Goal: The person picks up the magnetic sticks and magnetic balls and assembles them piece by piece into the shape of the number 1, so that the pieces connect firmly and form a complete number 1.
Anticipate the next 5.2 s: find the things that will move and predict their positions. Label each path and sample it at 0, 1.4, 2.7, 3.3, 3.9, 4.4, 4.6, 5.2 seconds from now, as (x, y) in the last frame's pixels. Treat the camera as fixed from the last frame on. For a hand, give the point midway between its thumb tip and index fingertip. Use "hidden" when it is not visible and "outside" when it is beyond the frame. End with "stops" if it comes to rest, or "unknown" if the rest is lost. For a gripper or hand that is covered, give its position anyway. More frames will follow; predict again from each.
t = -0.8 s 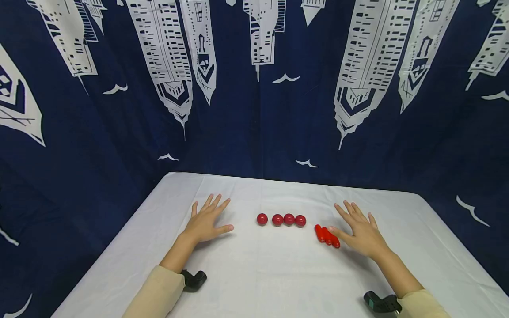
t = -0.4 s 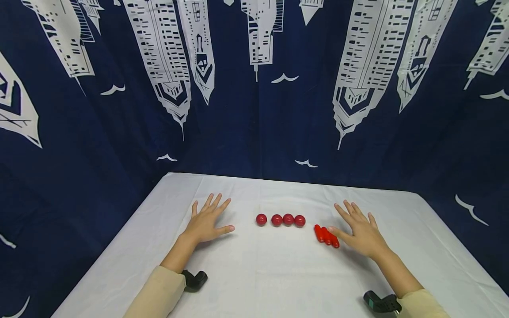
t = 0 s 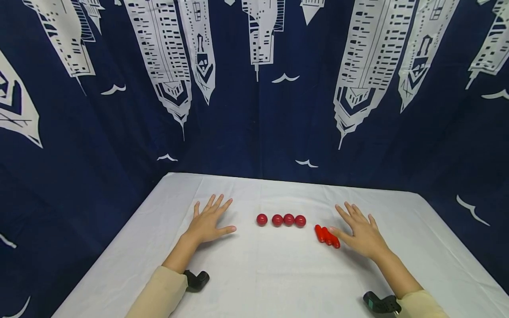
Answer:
red magnetic stick: (335, 241) (335, 241) (337, 233) (332, 227) (321, 223) (310, 221) (305, 224) (295, 225)
right hand: (338, 217) (339, 230) (340, 233) (335, 227) (323, 223) (313, 220) (308, 219) (298, 219)

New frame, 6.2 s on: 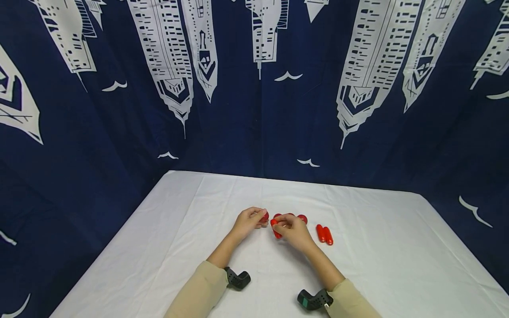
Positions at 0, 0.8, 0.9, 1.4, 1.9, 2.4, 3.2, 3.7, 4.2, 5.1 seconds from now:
red magnetic stick: (276, 229) (266, 231) (265, 230) (263, 229) (263, 228) (263, 227) (262, 230) (261, 231) (261, 230) (257, 227)
left hand: (271, 212) (271, 212) (271, 212) (270, 212) (270, 211) (264, 215) (267, 226) stops
right hand: (280, 224) (271, 226) stops

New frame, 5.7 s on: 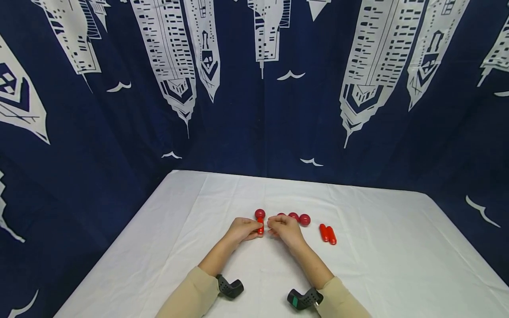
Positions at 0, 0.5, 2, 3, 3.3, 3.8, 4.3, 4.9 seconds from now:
dark red magnetic ball: (282, 215) (282, 215) (281, 218) (280, 216) (280, 215) (279, 217) (276, 223) (273, 230)
right hand: (274, 221) (283, 210) (283, 217) (283, 215) (283, 215) (281, 218) (279, 223) (276, 231)

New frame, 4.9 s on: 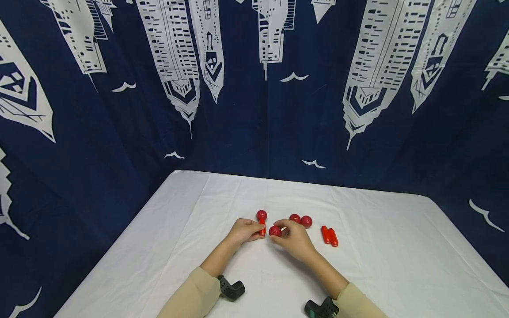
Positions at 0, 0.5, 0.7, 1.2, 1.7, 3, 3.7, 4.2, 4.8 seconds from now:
dark red magnetic ball: (274, 231) (271, 236) (269, 237) (265, 239) (264, 239) (267, 237) (269, 238) (268, 237) (266, 234)
left hand: (269, 227) (270, 228) (269, 227) (269, 227) (269, 228) (272, 236) (274, 238) (273, 237) (271, 234)
right hand: (278, 232) (274, 237) (273, 239) (269, 241) (268, 241) (272, 238) stops

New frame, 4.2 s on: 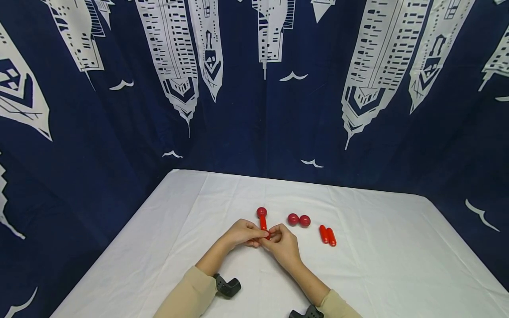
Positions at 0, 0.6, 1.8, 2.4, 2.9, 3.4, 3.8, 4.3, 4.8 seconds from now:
right hand: (270, 236) (271, 236) (289, 232) (306, 229) (322, 227) (338, 226) (342, 231) (341, 233) (339, 235)

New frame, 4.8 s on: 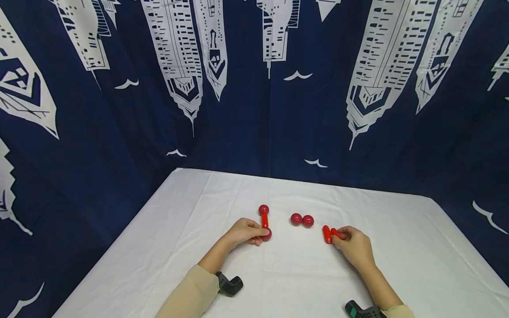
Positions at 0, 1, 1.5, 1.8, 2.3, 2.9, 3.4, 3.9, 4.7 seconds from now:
red magnetic stick: (336, 233) (339, 229) (334, 227) (330, 227) (319, 232) (304, 242) (289, 248) (280, 249) (268, 250)
right hand: (342, 236) (344, 229) (339, 224) (335, 224) (325, 228) (309, 239) (294, 245) (284, 246) (272, 245)

